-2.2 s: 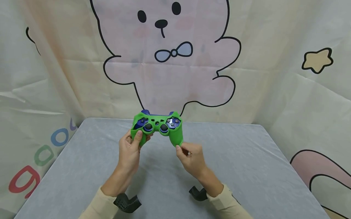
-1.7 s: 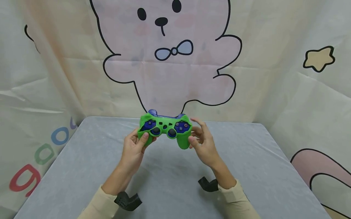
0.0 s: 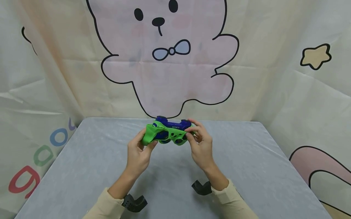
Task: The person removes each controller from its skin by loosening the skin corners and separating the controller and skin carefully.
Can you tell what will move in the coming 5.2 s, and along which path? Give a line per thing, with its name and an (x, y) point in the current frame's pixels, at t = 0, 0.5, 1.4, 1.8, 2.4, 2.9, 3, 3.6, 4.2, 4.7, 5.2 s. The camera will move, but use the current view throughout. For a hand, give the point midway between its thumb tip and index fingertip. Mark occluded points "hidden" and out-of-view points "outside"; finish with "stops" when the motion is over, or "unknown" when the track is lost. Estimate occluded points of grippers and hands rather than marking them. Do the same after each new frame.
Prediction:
right hand: (187, 132) (181, 142) (193, 128) (197, 135) (200, 134) (198, 126) (199, 127) (199, 131) (196, 127) stops

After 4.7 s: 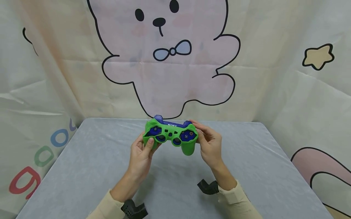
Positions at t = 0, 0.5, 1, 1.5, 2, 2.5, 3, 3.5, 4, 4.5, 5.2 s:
blue game controller: (171, 131) (172, 132) (174, 134) (173, 134) (171, 129) (173, 133) (173, 133) (174, 134) (170, 130) (169, 128) (182, 129)
green silicone controller skin: (171, 134) (172, 135) (173, 138) (172, 137) (170, 132) (172, 137) (172, 137) (173, 138) (169, 135) (169, 131) (183, 131)
left hand: (156, 132) (161, 138) (161, 136) (160, 136) (156, 133) (159, 135) (160, 135) (160, 136) (155, 132) (156, 132) (169, 141)
right hand: (197, 127) (197, 128) (198, 134) (199, 135) (195, 124) (197, 135) (201, 136) (202, 138) (201, 139) (190, 127) (202, 122)

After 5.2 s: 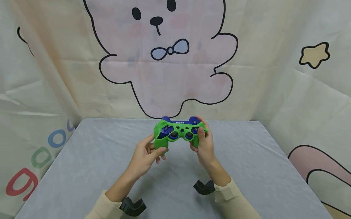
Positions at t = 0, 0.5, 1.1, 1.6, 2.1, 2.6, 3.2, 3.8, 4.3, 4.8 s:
blue game controller: (180, 128) (183, 127) (178, 130) (178, 133) (176, 134) (172, 138) (171, 138) (179, 133) (179, 127) (173, 132)
green silicone controller skin: (181, 131) (183, 130) (178, 133) (178, 136) (177, 139) (173, 143) (172, 143) (180, 138) (179, 133) (174, 138)
left hand: (167, 140) (168, 140) (156, 131) (155, 137) (158, 136) (157, 145) (151, 149) (158, 147) (157, 135) (165, 139)
right hand: (200, 122) (204, 120) (200, 121) (198, 124) (196, 124) (191, 128) (192, 127) (200, 122) (200, 122) (193, 125)

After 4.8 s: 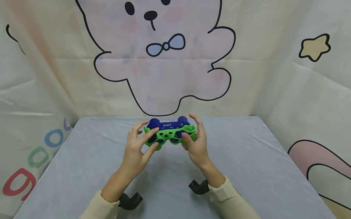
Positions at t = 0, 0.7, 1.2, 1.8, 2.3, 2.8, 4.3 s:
blue game controller: (168, 130) (169, 129) (170, 127) (163, 127) (160, 126) (160, 127) (162, 125)
green silicone controller skin: (169, 136) (171, 137) (170, 133) (163, 132) (160, 132) (159, 134) (162, 135)
left hand: (160, 137) (161, 147) (147, 127) (151, 130) (147, 127) stops
right hand: (188, 123) (188, 123) (190, 122) (185, 123) (184, 127) (184, 135) (187, 134)

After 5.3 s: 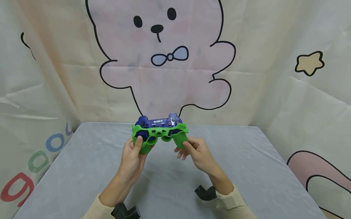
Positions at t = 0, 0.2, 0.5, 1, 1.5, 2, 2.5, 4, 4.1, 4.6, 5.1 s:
blue game controller: (159, 127) (158, 126) (157, 129) (154, 124) (172, 133) (176, 133) (178, 131) (174, 133) (172, 135) (170, 137) (176, 132)
green silicone controller skin: (160, 134) (158, 133) (157, 133) (155, 130) (172, 140) (177, 139) (178, 137) (174, 140) (173, 142) (171, 146) (177, 141)
left hand: (145, 130) (143, 131) (140, 132) (139, 129) (158, 136) (163, 139) (164, 141) (156, 136) (157, 138) (158, 146) (159, 137)
right hand: (181, 145) (182, 148) (182, 151) (178, 147) (193, 125) (194, 125) (196, 125) (194, 127) (192, 128) (189, 130) (195, 126)

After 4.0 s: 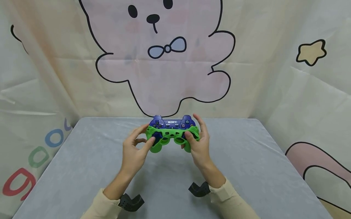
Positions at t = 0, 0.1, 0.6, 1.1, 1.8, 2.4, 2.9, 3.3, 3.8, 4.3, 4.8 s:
blue game controller: (172, 128) (171, 130) (169, 132) (174, 127) (161, 125) (167, 126) (164, 125) (159, 121) (155, 120) (156, 122) (153, 121)
green silicone controller skin: (172, 135) (171, 137) (170, 140) (175, 135) (163, 134) (167, 136) (165, 136) (161, 131) (157, 130) (158, 133) (154, 134)
left hand: (154, 131) (155, 133) (156, 141) (156, 131) (153, 131) (157, 134) (153, 132) (149, 131) (143, 128) (144, 129) (139, 126)
right hand: (192, 121) (191, 122) (187, 124) (194, 120) (184, 127) (189, 130) (184, 131) (184, 125) (180, 129) (178, 140) (173, 146)

